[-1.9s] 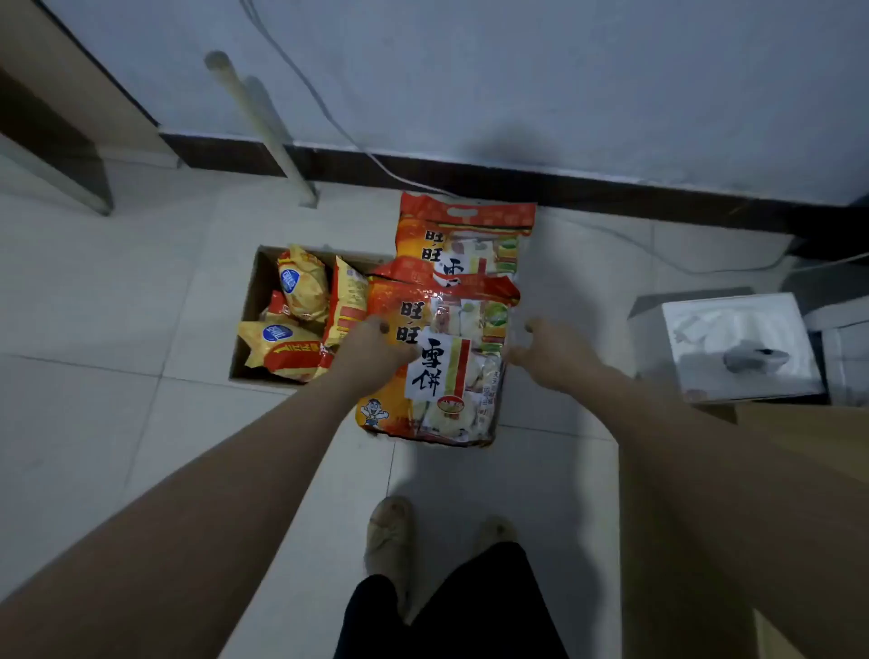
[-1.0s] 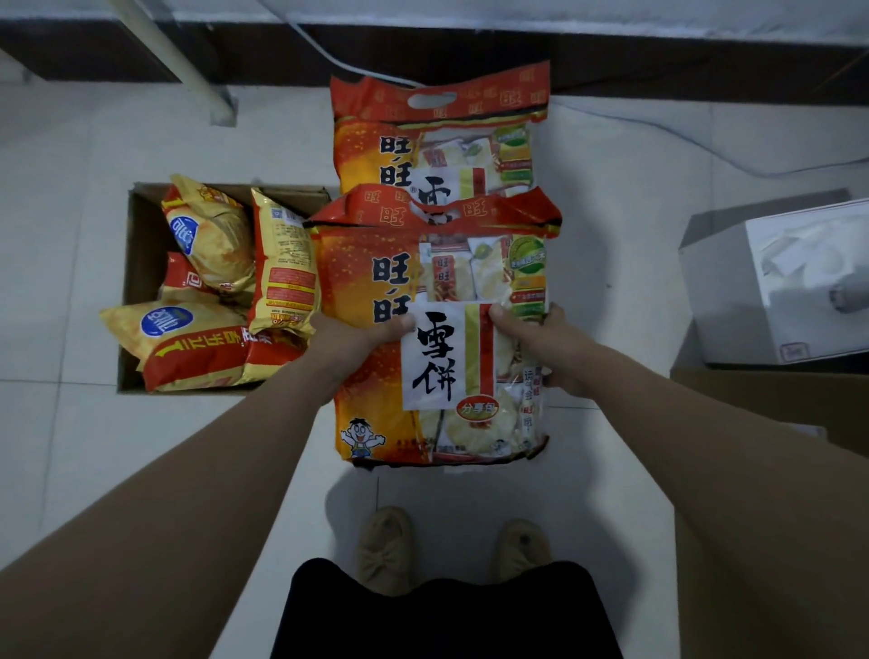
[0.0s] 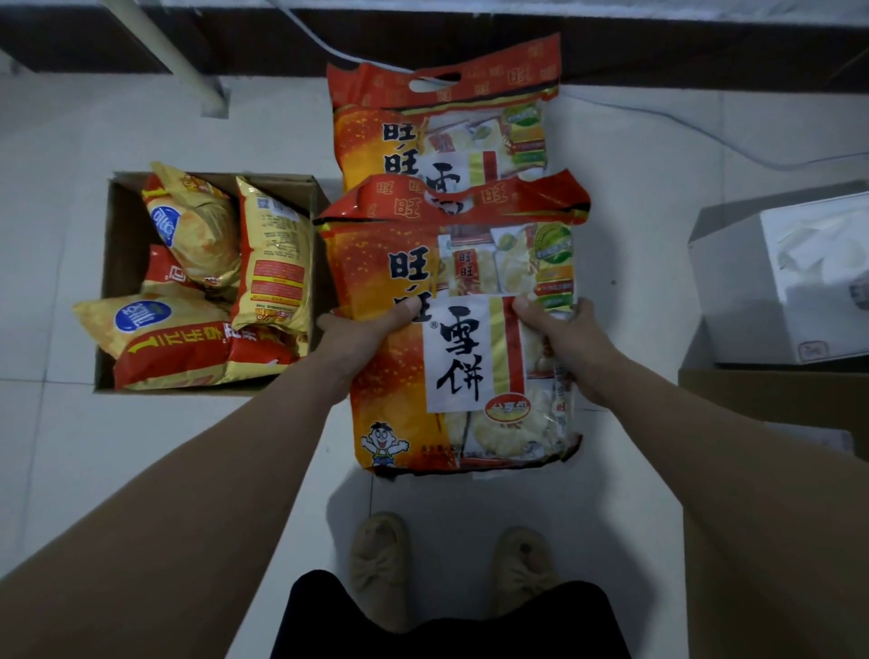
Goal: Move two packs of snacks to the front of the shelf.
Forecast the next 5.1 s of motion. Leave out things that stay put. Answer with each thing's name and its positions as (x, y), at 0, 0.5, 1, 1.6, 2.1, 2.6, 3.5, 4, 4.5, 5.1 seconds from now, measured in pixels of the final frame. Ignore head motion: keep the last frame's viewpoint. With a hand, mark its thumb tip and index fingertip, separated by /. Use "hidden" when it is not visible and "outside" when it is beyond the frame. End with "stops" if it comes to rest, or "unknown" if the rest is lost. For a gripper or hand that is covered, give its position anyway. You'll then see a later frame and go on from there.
orange rice cracker pack with flat top: (445, 122) (449, 121) (453, 119) (455, 117) (453, 117) outside hidden hidden hidden hidden
left hand: (421, 293)/(343, 309) (418, 280)/(340, 301) (421, 280)/(374, 282) (402, 253)/(394, 269) (402, 246)/(399, 260) (340, 102)/(359, 175) unknown
right hand: (517, 303)/(550, 299) (593, 271)/(540, 308) (553, 277)/(540, 318) (535, 259)/(519, 288) (536, 261)/(506, 291) (648, 152)/(548, 229) unknown

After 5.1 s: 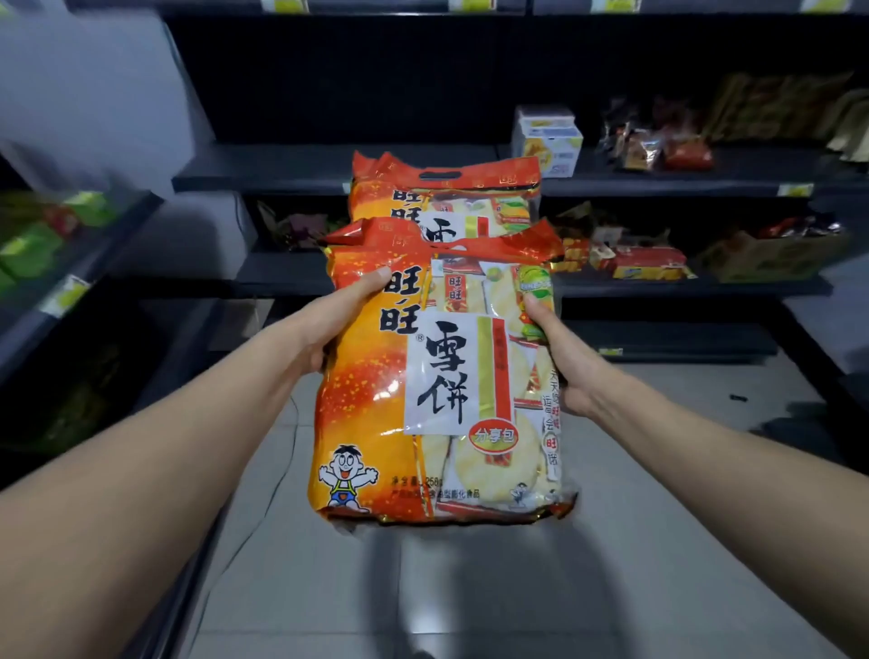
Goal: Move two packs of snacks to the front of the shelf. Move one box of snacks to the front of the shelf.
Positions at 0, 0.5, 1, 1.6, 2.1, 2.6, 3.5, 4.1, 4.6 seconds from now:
orange rice cracker pack with crumpled top: (445, 370) (426, 268) (420, 280) (415, 285) stops
orange rice cracker pack with flat top: (445, 198) (424, 191) (426, 224) stops
left hand: (399, 272)/(399, 307) (398, 216)/(394, 251) (400, 237)/(398, 267) (397, 245)/(399, 272) (402, 225)/(382, 228) (512, 193)/(524, 181) unknown
right hand: (517, 301)/(498, 340) (468, 234)/(453, 259) (451, 250)/(447, 276) (448, 256)/(447, 284) (443, 231)/(468, 236) (526, 204)/(558, 184) unknown

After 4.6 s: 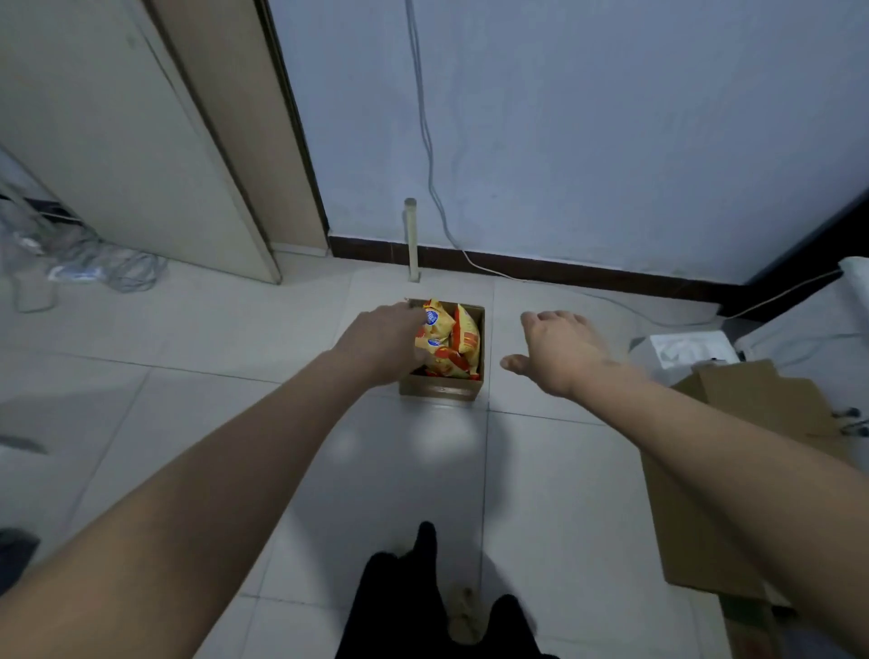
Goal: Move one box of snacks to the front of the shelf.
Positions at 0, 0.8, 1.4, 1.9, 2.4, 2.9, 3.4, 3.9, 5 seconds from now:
small cardboard box of yellow snack bags: (445, 347) (445, 347) (443, 339) (443, 344) (437, 313) (360, 230) outside hidden hidden
left hand: (432, 349)/(423, 317) (439, 296)/(419, 290) (435, 342)/(403, 330) (440, 335)/(410, 343) (428, 309)/(408, 315) (346, 223)/(318, 243) outside unknown
right hand: (500, 354)/(528, 325) (470, 300)/(485, 297) (470, 343)/(481, 338) (480, 344)/(482, 343) (478, 304)/(479, 304) (418, 202)/(419, 204) (47, 273)/(59, 275) unknown

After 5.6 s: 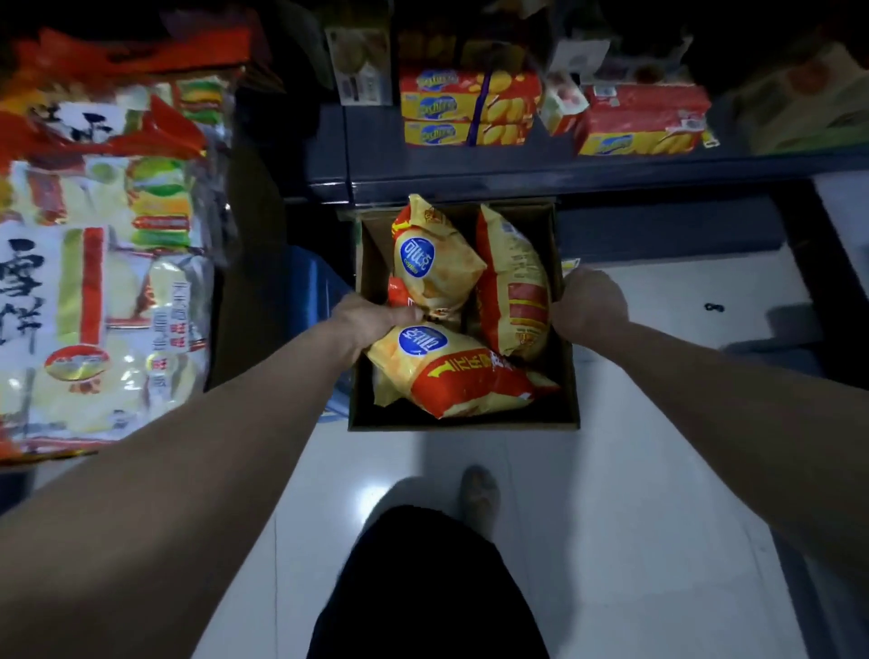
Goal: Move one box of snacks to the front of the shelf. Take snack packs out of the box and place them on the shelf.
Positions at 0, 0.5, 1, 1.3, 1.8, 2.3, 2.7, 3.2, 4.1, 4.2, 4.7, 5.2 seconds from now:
orange rice cracker pack with crumpled top: (82, 292) (82, 292) (82, 292) (82, 292) (82, 292) (82, 292) (82, 292) (63, 287) outside outside hidden hidden
small cardboard box of yellow snack bags: (464, 315) (437, 326) (431, 335) stops
left hand: (428, 311)/(396, 312) (423, 317)/(384, 322) (419, 332)/(388, 333) (410, 329)/(378, 323) (426, 205)/(397, 188) outside outside outside outside unknown
right hand: (557, 302)/(565, 303) (495, 314)/(499, 317) (480, 325)/(484, 328) (478, 321)/(480, 324) (462, 206)/(461, 207) outside outside (27, 298)/(151, 225) outside outside unknown

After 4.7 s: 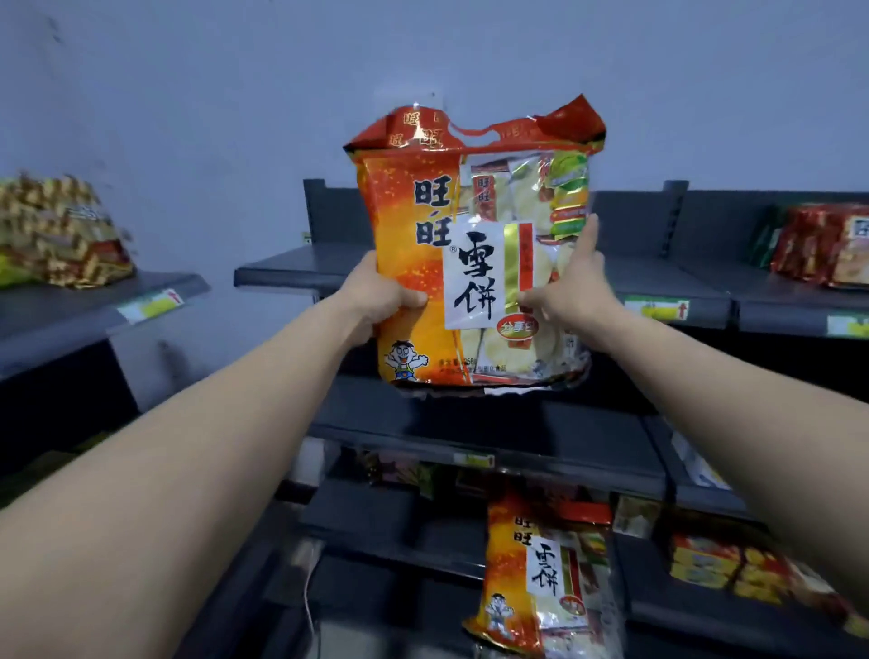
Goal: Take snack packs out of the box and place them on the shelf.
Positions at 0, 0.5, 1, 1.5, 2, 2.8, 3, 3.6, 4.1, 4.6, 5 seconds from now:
orange rice cracker pack with crumpled top: (478, 255) (341, 141) (372, 177) (381, 183) (375, 184) hidden hidden hidden hidden (401, 209) (401, 209)
orange rice cracker pack with flat top: (550, 571) (550, 571) (550, 571) (550, 571) (550, 571) (550, 571) (550, 571) (545, 568) (561, 569) (592, 485) (566, 360)
left hand: (429, 296)/(407, 263) (314, 180)/(303, 153) (353, 209)/(347, 187) (360, 209)/(351, 188) (361, 206)/(358, 190) (542, 455)/(541, 447) (531, 527)/(525, 517) (526, 573)/(513, 565) (538, 563)/(522, 561) (557, 467)/(531, 463) (532, 328)/(503, 345)
right hand: (522, 295)/(599, 209) (391, 183)/(433, 118) (406, 210)/(441, 161) (421, 228)/(443, 181) (421, 228)/(427, 209) (575, 456)/(578, 454) (578, 543)/(592, 555) (564, 584)/(611, 592) (596, 581)/(626, 606) (632, 486)/(670, 496) (620, 340)/(648, 367)

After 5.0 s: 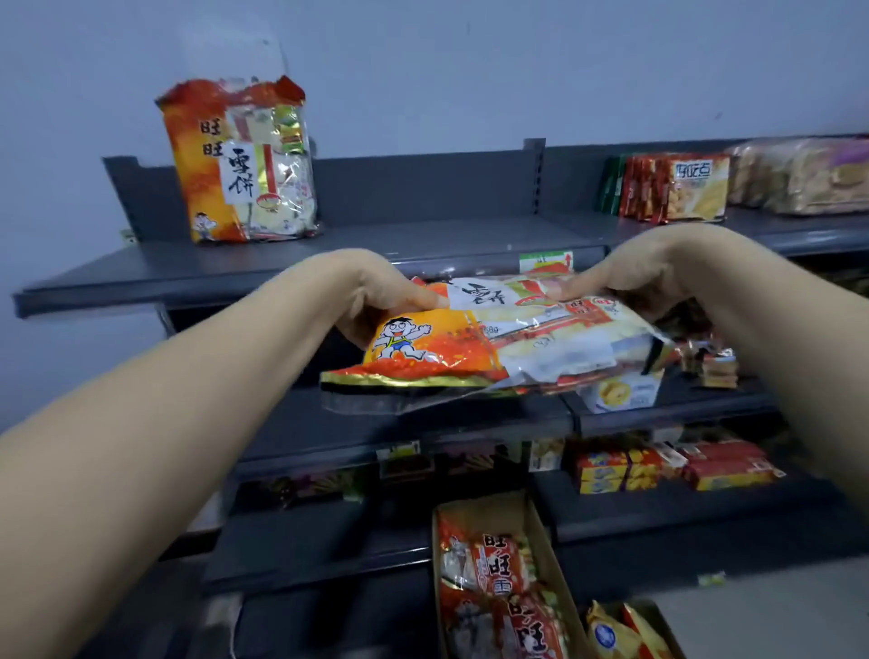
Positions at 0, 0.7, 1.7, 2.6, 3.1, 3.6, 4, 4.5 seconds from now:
orange rice cracker pack with flat top: (496, 333) (267, 87) (266, 154) (283, 223) stops
red and clear rice cracker pack: (505, 628) (505, 628) (505, 628) (505, 628) (505, 628) (512, 650) (510, 624) (523, 447)
left hand: (452, 305)/(425, 331) (223, 154)/(203, 127) (228, 201)/(202, 180) (474, 387)/(468, 379) (487, 578)/(478, 577) (487, 614)/(477, 612) (507, 621)/(493, 611) (494, 447)/(486, 437)
right hand: (546, 302)/(567, 323) (320, 148)/(335, 148) (323, 202)/(336, 188) (482, 370)/(484, 367) (518, 568)/(531, 580) (521, 616)/(536, 628) (522, 597)/(529, 603) (558, 455)/(573, 443)

